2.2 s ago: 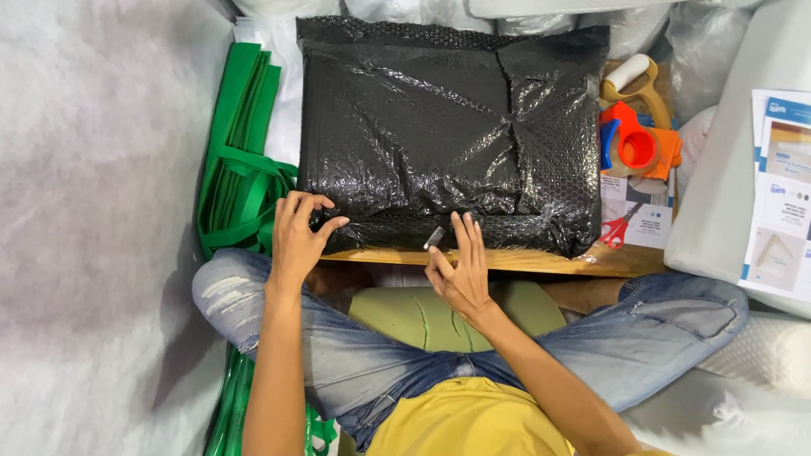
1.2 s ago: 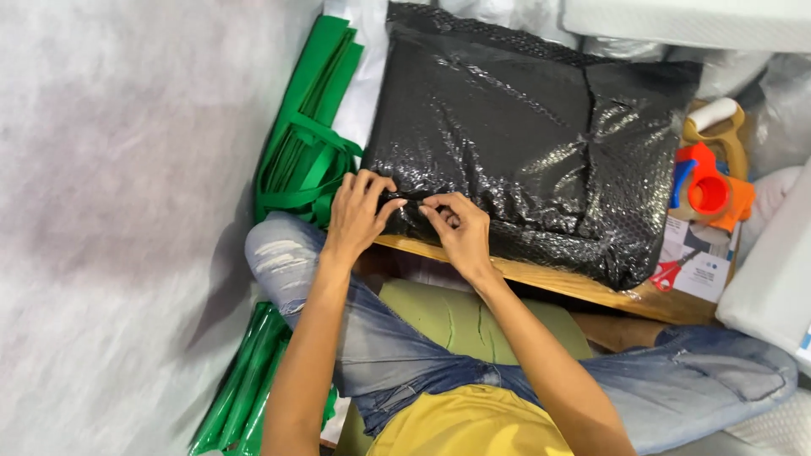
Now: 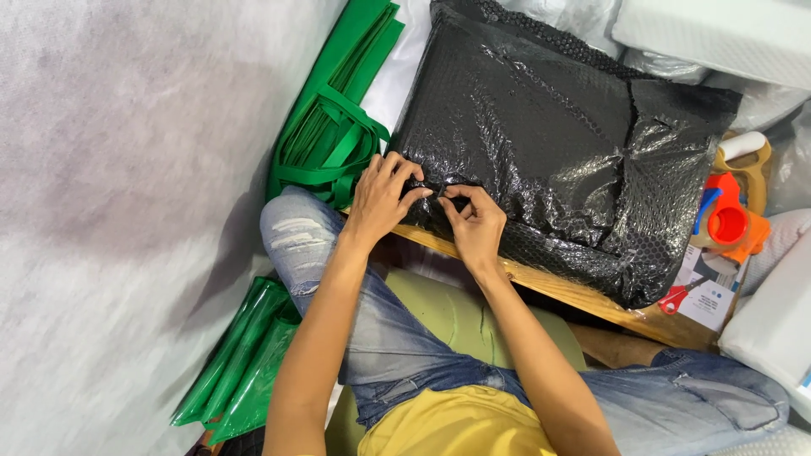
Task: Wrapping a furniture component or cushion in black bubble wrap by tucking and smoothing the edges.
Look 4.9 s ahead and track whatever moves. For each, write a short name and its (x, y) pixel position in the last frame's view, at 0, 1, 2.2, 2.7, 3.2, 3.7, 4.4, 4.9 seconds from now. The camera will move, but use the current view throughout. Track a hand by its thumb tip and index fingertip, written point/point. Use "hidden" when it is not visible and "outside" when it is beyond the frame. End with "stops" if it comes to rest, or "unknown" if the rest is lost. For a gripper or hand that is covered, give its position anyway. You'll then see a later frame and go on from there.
black bubble-wrapped package: (560, 155) (555, 152) (558, 159) (561, 151) (562, 159) (617, 183) (625, 94) (558, 202)
left hand: (428, 190)/(418, 181) (428, 190)/(417, 182) (393, 133)/(380, 137) (427, 98)/(393, 96) (438, 92)/(398, 89) (445, 160)/(430, 143) (532, 344)/(491, 323) (510, 364)/(492, 320)
right hand: (445, 199)/(449, 191) (447, 188)/(468, 176) (596, 285)/(602, 287) (681, 215)/(679, 220) (671, 206)/(664, 213) (743, 247)/(752, 235) outside (641, 65)/(665, 34)

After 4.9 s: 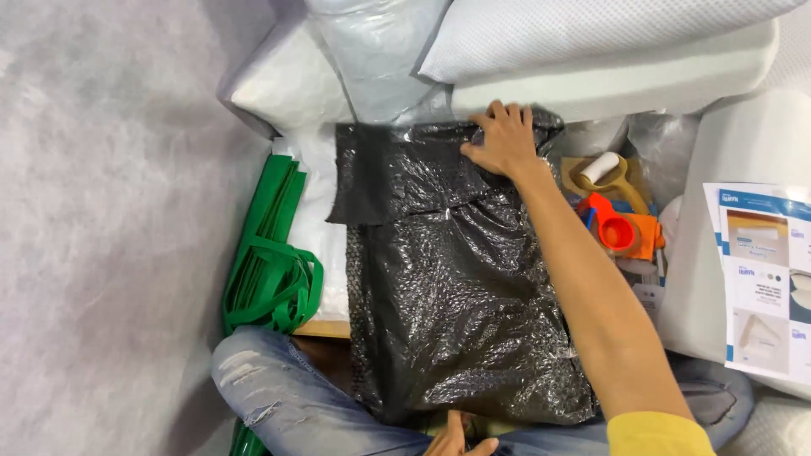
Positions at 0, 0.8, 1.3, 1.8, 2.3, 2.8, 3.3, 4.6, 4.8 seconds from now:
black bubble-wrapped package: (459, 272) (494, 279) (495, 285) (474, 279) (451, 246) (436, 267) (438, 254) (441, 259) (432, 252)
left hand: (491, 442)/(469, 398) (453, 167)/(449, 151) (459, 141)/(439, 143) (408, 131)/(391, 134) (299, 236)/(302, 248) (333, 302)/(305, 277) (324, 344)/(305, 293) (311, 337)/(299, 321) (310, 340)/(301, 321)
right hand: (465, 146)/(474, 118) (505, 411)/(509, 422) unknown

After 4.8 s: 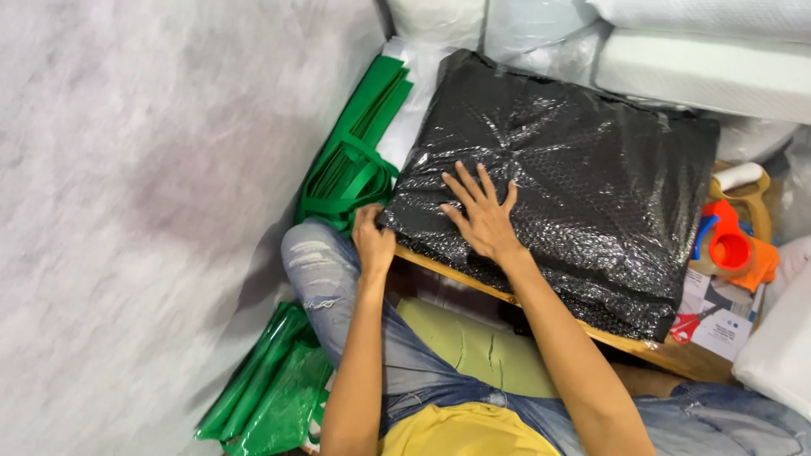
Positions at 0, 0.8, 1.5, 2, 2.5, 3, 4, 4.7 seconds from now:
left hand: (384, 230)/(384, 209) (380, 234)/(378, 198) (388, 242)/(379, 202) (392, 231)/(376, 202) (395, 225)/(387, 204) (392, 224)/(389, 201) (406, 231)/(406, 216) (387, 220)/(402, 213)
right hand: (445, 207)/(443, 177) (481, 205)/(470, 189) (434, 262)/(450, 267) (451, 222)/(453, 222) (449, 233)/(445, 232) (457, 237)/(451, 235) (449, 239)/(444, 236) (448, 244)/(446, 248)

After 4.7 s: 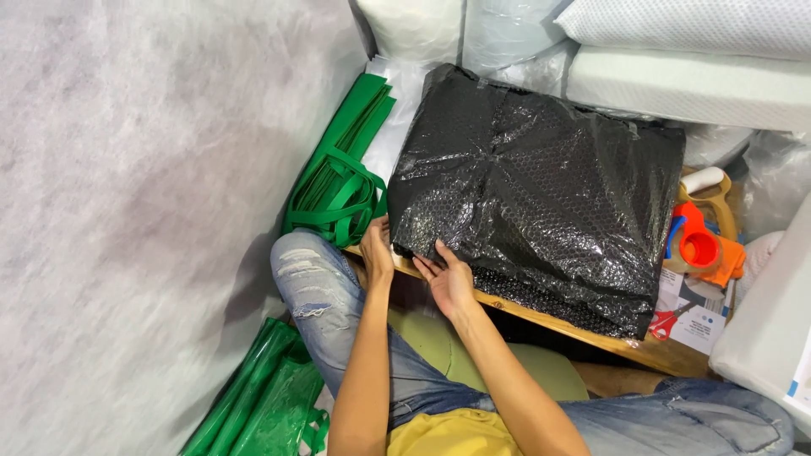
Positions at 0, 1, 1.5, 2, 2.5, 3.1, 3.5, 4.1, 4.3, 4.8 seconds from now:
left hand: (378, 222)/(393, 215) (396, 215)/(388, 211) (391, 213)/(390, 215) (394, 212)/(392, 216) (393, 213)/(390, 213) (399, 213)/(390, 208) (399, 215)/(389, 214) (406, 219)/(393, 210) (404, 217)/(393, 210) (458, 244)/(437, 232)
right hand: (438, 242)/(436, 247) (436, 238)/(438, 255) (446, 252)/(442, 263) (471, 204)/(487, 206) (483, 213)/(493, 201) (430, 224)/(395, 206) (433, 223)/(398, 202) (431, 220)/(405, 193) (436, 241)/(420, 217) (499, 255)/(495, 243)

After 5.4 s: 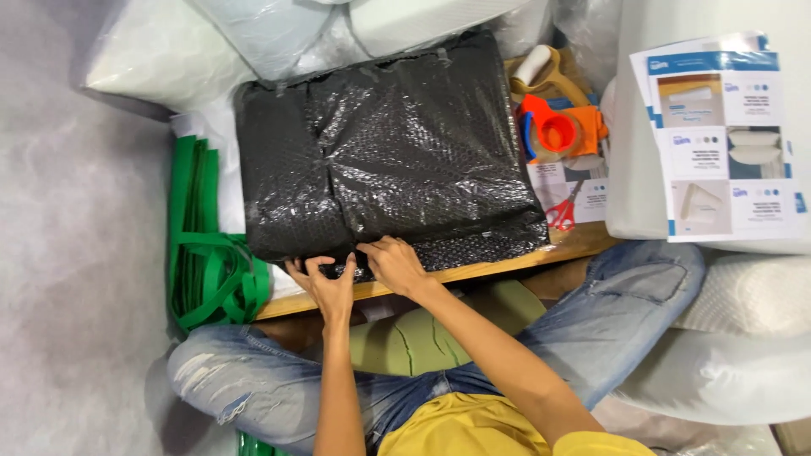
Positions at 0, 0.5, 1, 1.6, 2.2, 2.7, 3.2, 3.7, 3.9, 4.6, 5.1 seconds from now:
black bubble-wrapped package: (387, 158) (365, 164) (359, 159) (359, 165) (355, 167) (355, 169) (355, 169) (355, 167) (355, 169) (364, 165) (375, 163)
right hand: (372, 255)/(360, 247) (392, 272)/(381, 265) (505, 245)/(523, 207) (490, 256)/(517, 219) (485, 246)/(513, 219) (495, 211)/(504, 212) (498, 216)/(511, 204) (494, 224)/(499, 214) (491, 221)/(499, 214) (497, 215)/(504, 218) (501, 220)/(505, 215)

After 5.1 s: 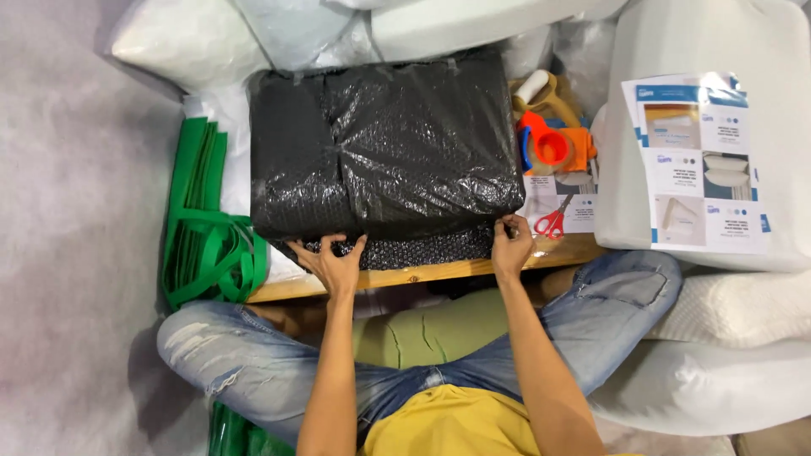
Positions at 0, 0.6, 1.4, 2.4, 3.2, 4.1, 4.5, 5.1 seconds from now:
black bubble-wrapped package: (385, 158) (394, 152) (395, 154) (390, 141) (389, 143) (396, 146) (390, 141) (389, 142)
left hand: (367, 238)/(343, 242) (327, 264)/(323, 245) (303, 268)/(306, 248) (295, 238)/(283, 242) (290, 234)/(273, 236) (308, 242)/(308, 245) (352, 243)/(315, 235) (356, 234)/(342, 243)
right hand: (499, 222)/(503, 218) (510, 240)/(509, 215) (520, 243)/(508, 215) (508, 211)/(516, 217) (505, 205)/(526, 203) (507, 214)/(501, 216) (464, 225)/(484, 219) (463, 218)/(473, 220)

